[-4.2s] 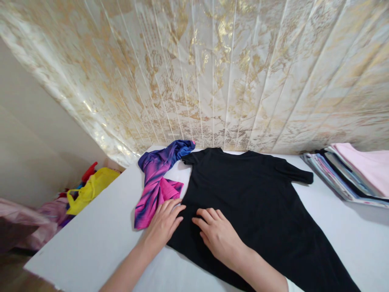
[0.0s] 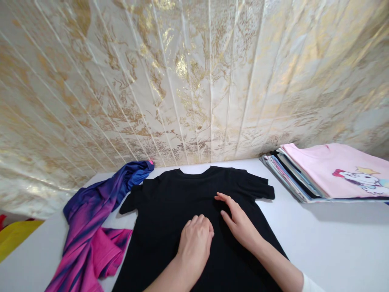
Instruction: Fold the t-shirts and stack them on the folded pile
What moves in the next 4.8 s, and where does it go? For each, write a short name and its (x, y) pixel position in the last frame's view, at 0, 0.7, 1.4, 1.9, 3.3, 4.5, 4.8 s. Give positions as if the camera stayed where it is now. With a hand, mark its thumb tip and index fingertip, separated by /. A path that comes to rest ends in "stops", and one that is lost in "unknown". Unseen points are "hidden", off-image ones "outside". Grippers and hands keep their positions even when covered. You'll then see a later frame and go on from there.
black t-shirt: (199, 225) (199, 225) (199, 225) (199, 225) (199, 225) (200, 217) (199, 218)
left hand: (208, 231)/(212, 236) (188, 240)/(192, 236) (211, 234)/(213, 239) (202, 225)/(204, 231) (146, 282)/(156, 251) (164, 173)/(166, 172) (166, 173)/(167, 173)
right hand: (225, 212)/(217, 194) (225, 217)/(216, 212) (227, 213)/(218, 204) (227, 212)/(219, 202) (185, 236)/(173, 215) (214, 169)/(213, 167) (213, 167)/(213, 169)

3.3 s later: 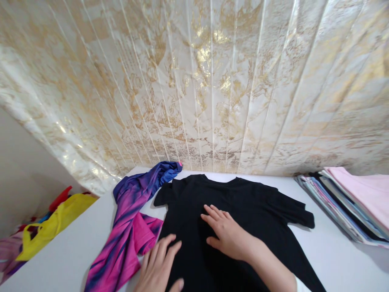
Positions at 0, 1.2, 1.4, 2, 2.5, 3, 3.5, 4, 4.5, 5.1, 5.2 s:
black t-shirt: (228, 235) (222, 225) (221, 225) (219, 224) (218, 225) (226, 225) (221, 225) stops
left hand: (174, 270)/(184, 244) (191, 176)/(192, 175) (192, 175)/(193, 175) (196, 172)/(194, 173) (192, 177)/(194, 174) (197, 179)/(197, 171) (265, 235)/(261, 209) (260, 229)/(254, 202) (261, 227)/(254, 201) (272, 210)/(274, 212) (272, 209)/(274, 212)
right hand: (211, 239)/(200, 216) (240, 179)/(240, 178) (240, 177)/(239, 180) (239, 175)/(238, 175) (241, 179)/(237, 175) (258, 180)/(258, 182) (255, 192)/(248, 181) (263, 219)/(262, 200) (262, 188)/(257, 179) stops

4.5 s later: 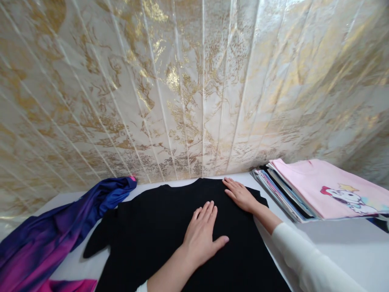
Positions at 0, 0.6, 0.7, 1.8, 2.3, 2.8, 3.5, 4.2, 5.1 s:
left hand: (226, 238)/(219, 208) (236, 213)/(237, 215) (235, 212)/(237, 216) outside/(135, 263) outside outside outside outside (162, 199)/(159, 190)
right hand: (225, 190)/(220, 181) (227, 191)/(222, 183) (227, 191)/(222, 183) (256, 275)/(248, 239) outside/(236, 265) outside outside outside/(246, 252) (190, 198)/(191, 186)

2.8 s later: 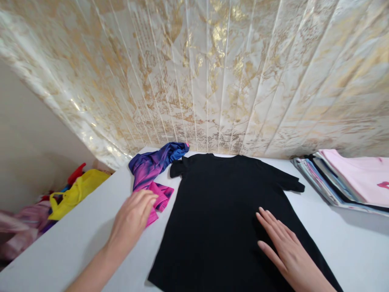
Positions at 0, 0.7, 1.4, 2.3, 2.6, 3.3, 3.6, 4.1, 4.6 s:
black t-shirt: (234, 211) (234, 211) (234, 211) (234, 211) (234, 211) (231, 195) (230, 188) (239, 190) (240, 194)
left hand: (154, 201)/(159, 200) (203, 253)/(209, 226) (226, 228)/(227, 205) (206, 161)/(204, 155) (200, 161)/(197, 155) unknown
right hand: (257, 243)/(257, 215) (268, 252)/(260, 225) (274, 223)/(271, 202) (228, 165)/(228, 158) (235, 166)/(239, 159) (211, 180)/(203, 172) (170, 207)/(175, 209) (192, 206)/(200, 213) unknown

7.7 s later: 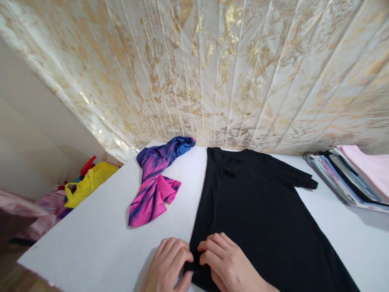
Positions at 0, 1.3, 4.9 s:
black t-shirt: (255, 207) (255, 208) (240, 192)
left hand: (185, 266)/(192, 266) (183, 275)/(186, 277) unknown
right hand: (211, 263)/(202, 266) (198, 281)/(201, 279) (236, 158)/(236, 149)

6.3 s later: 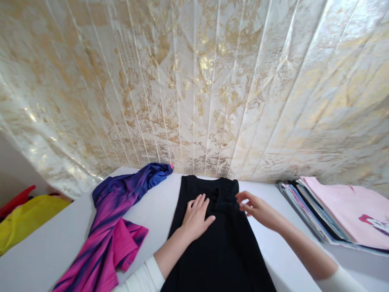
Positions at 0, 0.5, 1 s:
left hand: (214, 214)/(209, 198) (221, 182)/(220, 182) (207, 193)/(203, 184)
right hand: (240, 204)/(236, 200) (238, 246)/(231, 227) (247, 194)/(237, 186)

